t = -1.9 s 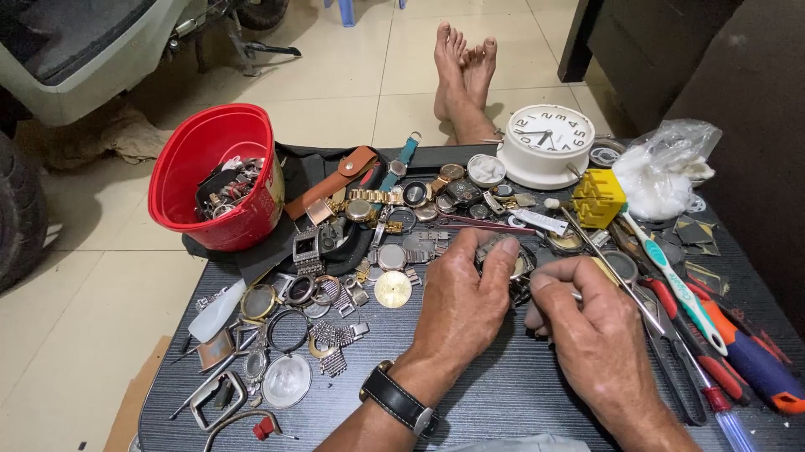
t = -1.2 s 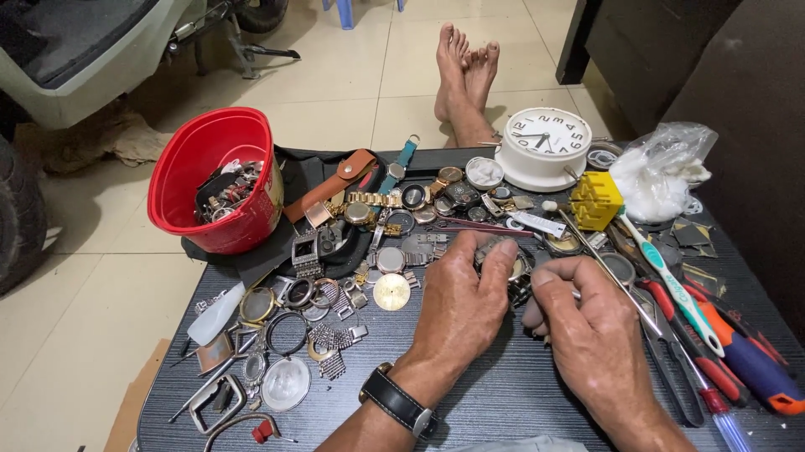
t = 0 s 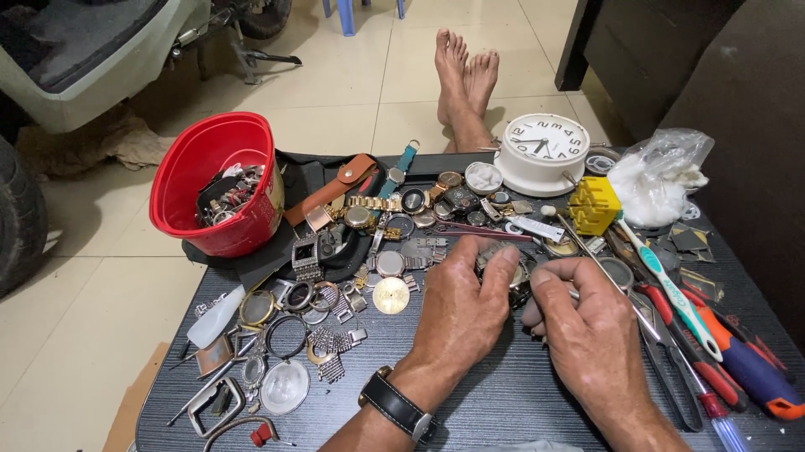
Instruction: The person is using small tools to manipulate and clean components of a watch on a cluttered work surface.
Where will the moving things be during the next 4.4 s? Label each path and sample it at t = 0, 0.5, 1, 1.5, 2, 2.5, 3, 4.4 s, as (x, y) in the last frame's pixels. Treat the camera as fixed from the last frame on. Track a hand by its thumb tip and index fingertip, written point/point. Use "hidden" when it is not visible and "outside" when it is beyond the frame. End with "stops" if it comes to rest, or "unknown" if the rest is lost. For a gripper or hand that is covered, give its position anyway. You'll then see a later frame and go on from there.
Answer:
small metal precision screwdriver: (570, 293) (558, 274) (546, 270) stops
right hand: (542, 280)/(535, 286) (544, 288)/(538, 263) (542, 277)/(534, 268) (539, 274)/(530, 279) stops

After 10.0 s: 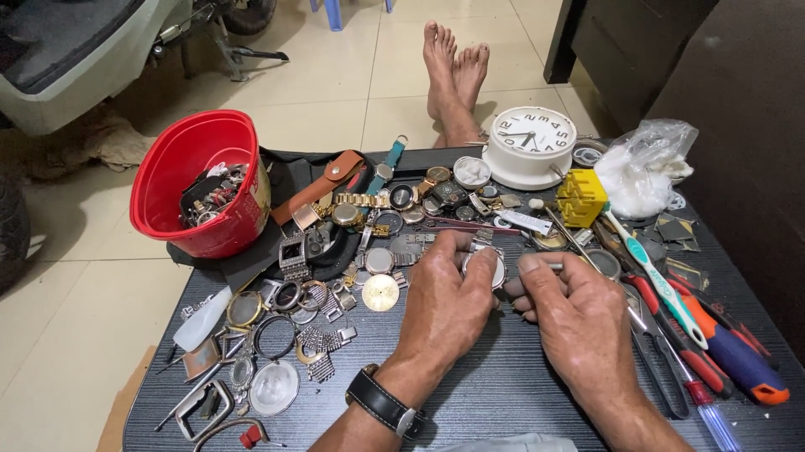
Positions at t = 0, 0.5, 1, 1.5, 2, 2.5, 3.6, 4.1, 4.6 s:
left hand: (490, 255)/(482, 248) (490, 254)/(480, 245) (483, 248)/(475, 241) (482, 247)/(471, 232) (482, 250)/(490, 230) (484, 249)/(486, 228) (488, 253)/(492, 231) stops

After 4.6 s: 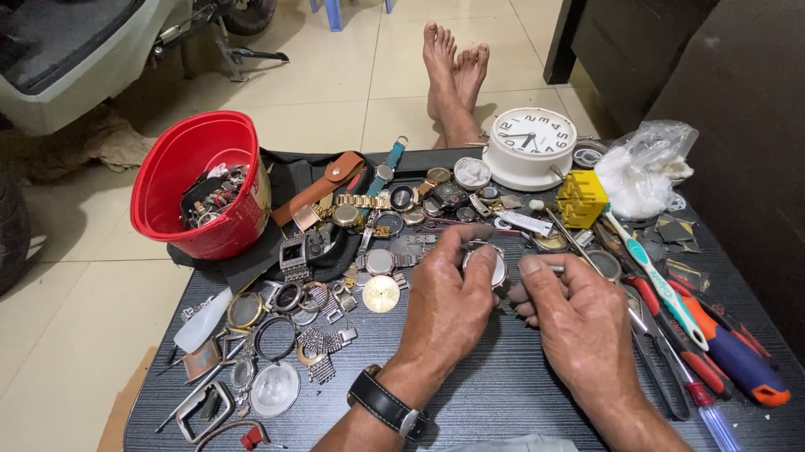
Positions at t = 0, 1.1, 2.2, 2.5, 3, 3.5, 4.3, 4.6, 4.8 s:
left hand: (490, 254)/(493, 236) (490, 253)/(493, 236) (491, 254)/(482, 231) (491, 253)/(484, 232) (490, 252)/(486, 229) (485, 245)/(475, 223) (489, 249)/(483, 231) (490, 253)/(493, 241) (492, 255)/(496, 241)

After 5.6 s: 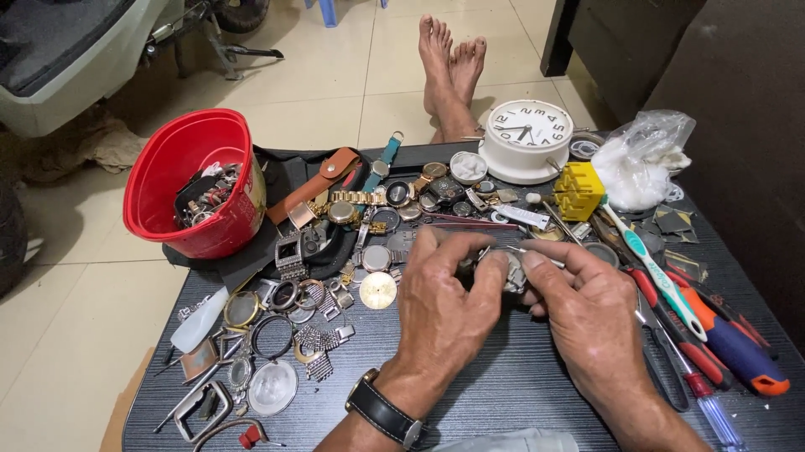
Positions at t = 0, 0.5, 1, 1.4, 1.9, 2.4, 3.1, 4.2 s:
silver metal wristwatch: (499, 267) (503, 267) (489, 255) (484, 243) (484, 238) (484, 240) stops
left hand: (497, 257)/(492, 248) (506, 252)/(500, 248) (503, 250)/(488, 231) (496, 241)/(481, 220) (490, 235)/(477, 217) (494, 237)/(480, 222) (490, 236)/(479, 222) (487, 238)/(489, 232)
right hand: (529, 267)/(520, 252) (533, 258)/(526, 248) (526, 264)/(510, 269) (524, 267)/(513, 268) stops

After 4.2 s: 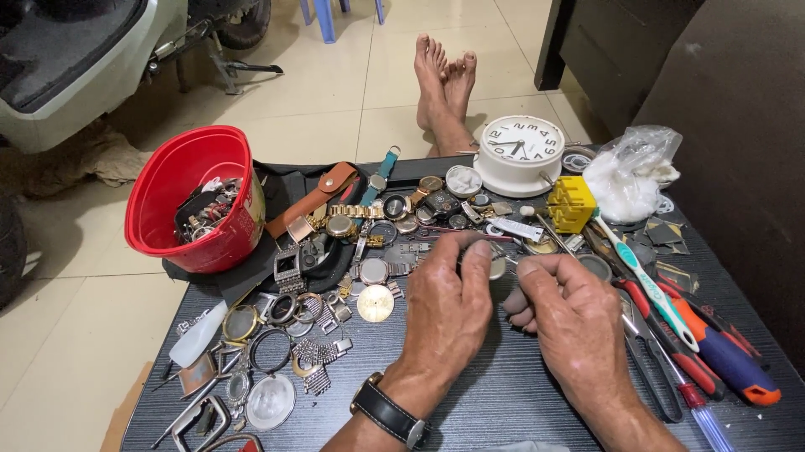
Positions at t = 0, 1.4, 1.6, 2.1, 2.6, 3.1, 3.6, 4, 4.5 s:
small metal precision screwdriver: (525, 267) (523, 270) (519, 273) (521, 271) (520, 267) (520, 268) (514, 278) stops
right hand: (527, 274)/(513, 279) (525, 274)/(511, 281) (522, 275)/(509, 285) (523, 273)/(511, 282) (522, 273)/(510, 279) (520, 272)/(510, 280) (517, 281)/(506, 294) stops

